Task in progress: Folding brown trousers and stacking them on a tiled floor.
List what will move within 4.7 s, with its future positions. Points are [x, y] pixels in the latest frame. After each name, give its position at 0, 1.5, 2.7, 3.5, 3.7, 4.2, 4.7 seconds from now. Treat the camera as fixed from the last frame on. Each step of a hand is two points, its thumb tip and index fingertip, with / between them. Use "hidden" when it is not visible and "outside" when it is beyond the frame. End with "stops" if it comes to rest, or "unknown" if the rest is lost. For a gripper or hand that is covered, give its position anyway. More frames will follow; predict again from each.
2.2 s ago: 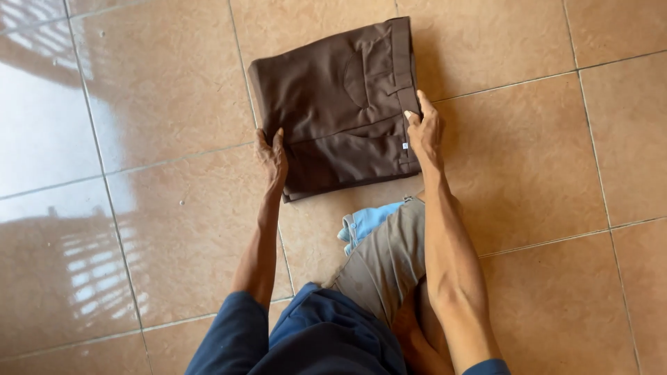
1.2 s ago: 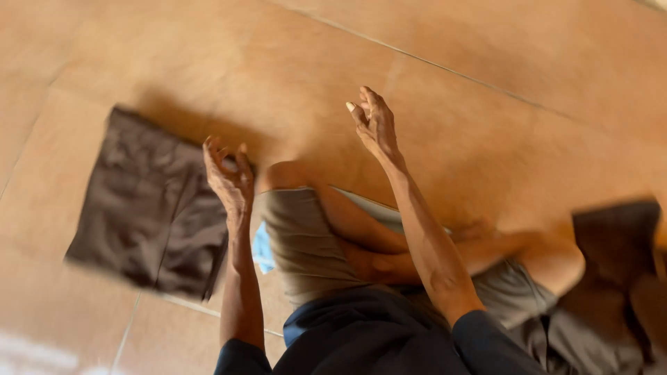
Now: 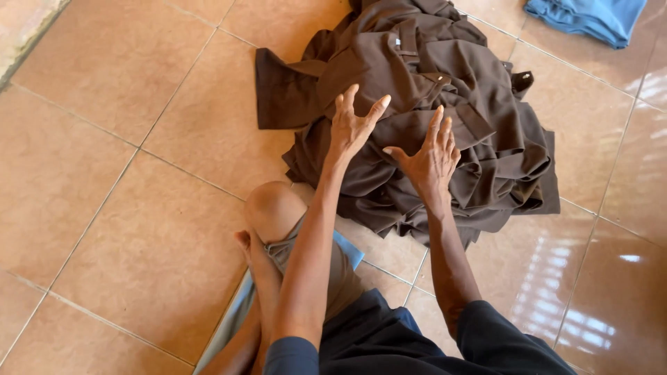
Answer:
brown trousers: [401, 83] [209, 115] [164, 257] [149, 321] [167, 305] [178, 276] [177, 290]
left hand: [387, 111]/[363, 90] [80, 162]/[52, 148] [175, 307]/[163, 311] [173, 324]/[137, 344] [256, 289]/[222, 293] [187, 313]/[167, 327] [149, 331]/[128, 348]
right hand: [384, 150]/[440, 109] [202, 179]/[143, 150] [174, 255]/[186, 246] [203, 306]/[214, 294] [175, 308]/[160, 294] [206, 283]/[186, 280] [164, 267]/[163, 256]

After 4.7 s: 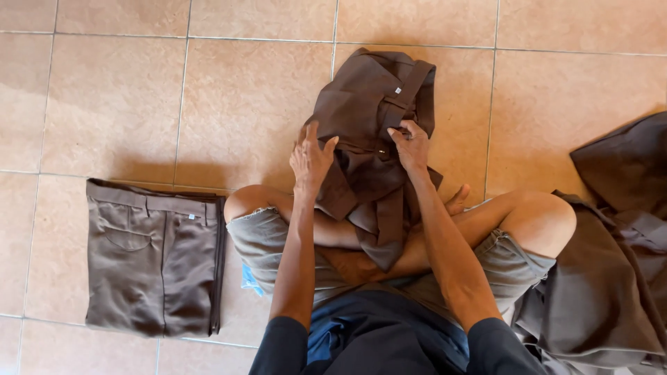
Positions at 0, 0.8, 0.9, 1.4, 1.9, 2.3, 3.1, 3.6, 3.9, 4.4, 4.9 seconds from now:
brown trousers: [375, 149] [375, 163] [373, 164] [352, 153] [357, 125] [348, 120] [376, 133] [380, 129] [347, 100] [375, 108] [383, 116]
left hand: [340, 142]/[319, 130] [391, 177]/[387, 122] [391, 183]/[394, 136] [284, 111]/[291, 112] [254, 115]/[264, 120] [252, 106]/[259, 110] [378, 165]/[376, 142] [334, 114]/[322, 103] [246, 106]/[240, 107] [277, 129]/[267, 134] [291, 109]/[285, 113]
right hand: [390, 129]/[396, 123] [399, 167]/[393, 160] [398, 175]/[387, 172] [373, 181]/[401, 148] [414, 170]/[407, 132] [388, 177]/[383, 165] [386, 148]/[385, 136] [359, 168]/[367, 150] [426, 135]/[432, 109] [435, 112]/[435, 95] [421, 128]/[419, 126]

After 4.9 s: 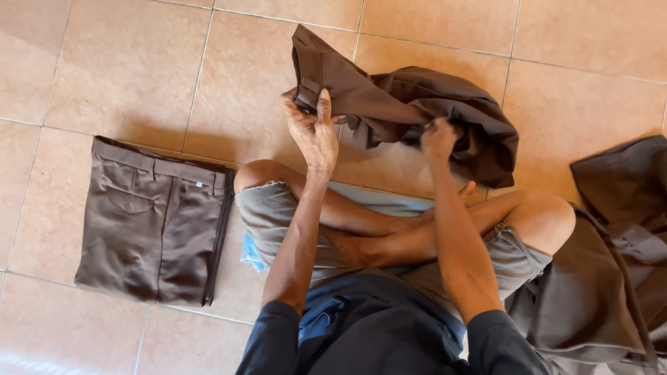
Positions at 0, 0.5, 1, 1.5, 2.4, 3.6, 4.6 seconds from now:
brown trousers: [406, 109] [402, 104] [413, 86] [397, 101] [394, 108] [399, 124] [396, 125]
left hand: [321, 91]/[313, 95] [294, 69]/[279, 73] [264, 86]/[255, 89] [255, 117]/[247, 121] [249, 119]/[238, 122] [254, 119]/[244, 121] [253, 120]/[246, 123]
right hand: [439, 125]/[437, 123] [366, 151]/[387, 137] [459, 116]/[457, 123] [460, 120]/[474, 142] [427, 142]/[425, 120] [404, 180]/[409, 178] [405, 143]/[411, 140]

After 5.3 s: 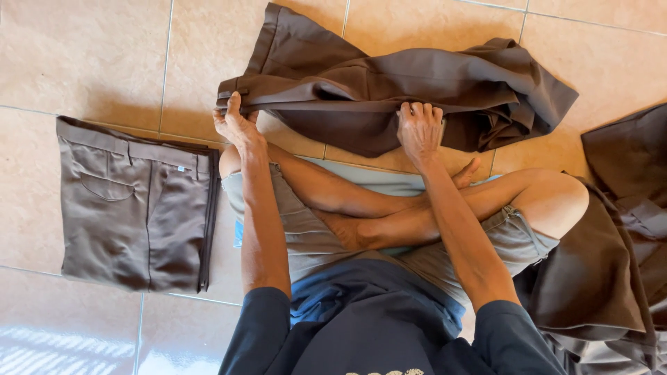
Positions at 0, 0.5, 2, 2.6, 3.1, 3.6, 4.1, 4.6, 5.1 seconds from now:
brown trousers: [396, 91] [395, 91] [398, 99] [400, 96] [424, 73] [424, 64] [417, 68] [386, 63] [415, 35]
left hand: [232, 93]/[224, 97] [233, 95]/[223, 97] [239, 98]/[235, 102] [247, 70]/[242, 74] [278, 25]/[272, 26] [265, 87]/[255, 95] [422, 116]/[434, 98] [344, 52]/[352, 39] [317, 26]/[317, 0]
right hand: [399, 112]/[405, 107] [398, 120]/[397, 114] [449, 129]/[443, 127] [499, 135]/[494, 120] [558, 75]/[565, 59] [456, 123]/[451, 124] [459, 111]/[455, 105] [441, 110]/[451, 98] [604, 41]/[598, 36]

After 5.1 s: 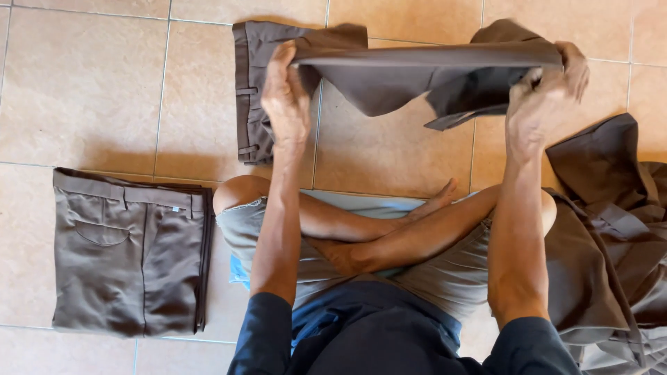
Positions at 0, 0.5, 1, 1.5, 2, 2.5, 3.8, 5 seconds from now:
brown trousers: [375, 73] [343, 118] [343, 115] [337, 116] [326, 110] [309, 117] [321, 115] [324, 113]
left hand: [291, 70]/[288, 50] [267, 137]/[264, 126] [290, 97]/[279, 75] [238, 75]/[226, 69] [304, 135]/[292, 109] [293, 150]/[278, 123] [337, 147]/[323, 121] [339, 150]/[326, 122]
right hand: [534, 70]/[530, 66] [404, 158]/[402, 159] [407, 168]/[406, 164] [408, 170]/[407, 165] [373, 175]/[373, 170] [406, 145]/[416, 140] [453, 132]/[458, 133] [445, 131]/[456, 128]

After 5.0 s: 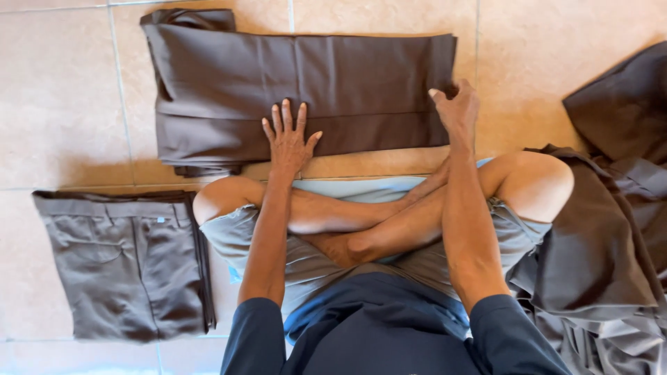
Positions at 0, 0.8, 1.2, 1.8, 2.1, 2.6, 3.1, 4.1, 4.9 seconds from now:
brown trousers: [300, 96] [287, 96] [300, 97] [289, 98] [298, 98] [294, 98] [296, 98] [306, 95] [276, 100]
left hand: [321, 134]/[303, 105] [320, 134]/[303, 105] [327, 139]/[309, 107] [326, 137]/[309, 106] [329, 140]/[312, 108] [330, 142]/[315, 109] [344, 124]/[335, 115] [361, 127]/[356, 128] [263, 136]/[259, 136]
right hand: [436, 95]/[448, 90] [418, 95]/[432, 98] [432, 96]/[454, 88] [419, 90]/[423, 86] [429, 94]/[443, 92] [396, 100]/[400, 96] [415, 103]/[429, 96] [432, 105]/[441, 107] [380, 101]/[386, 99]

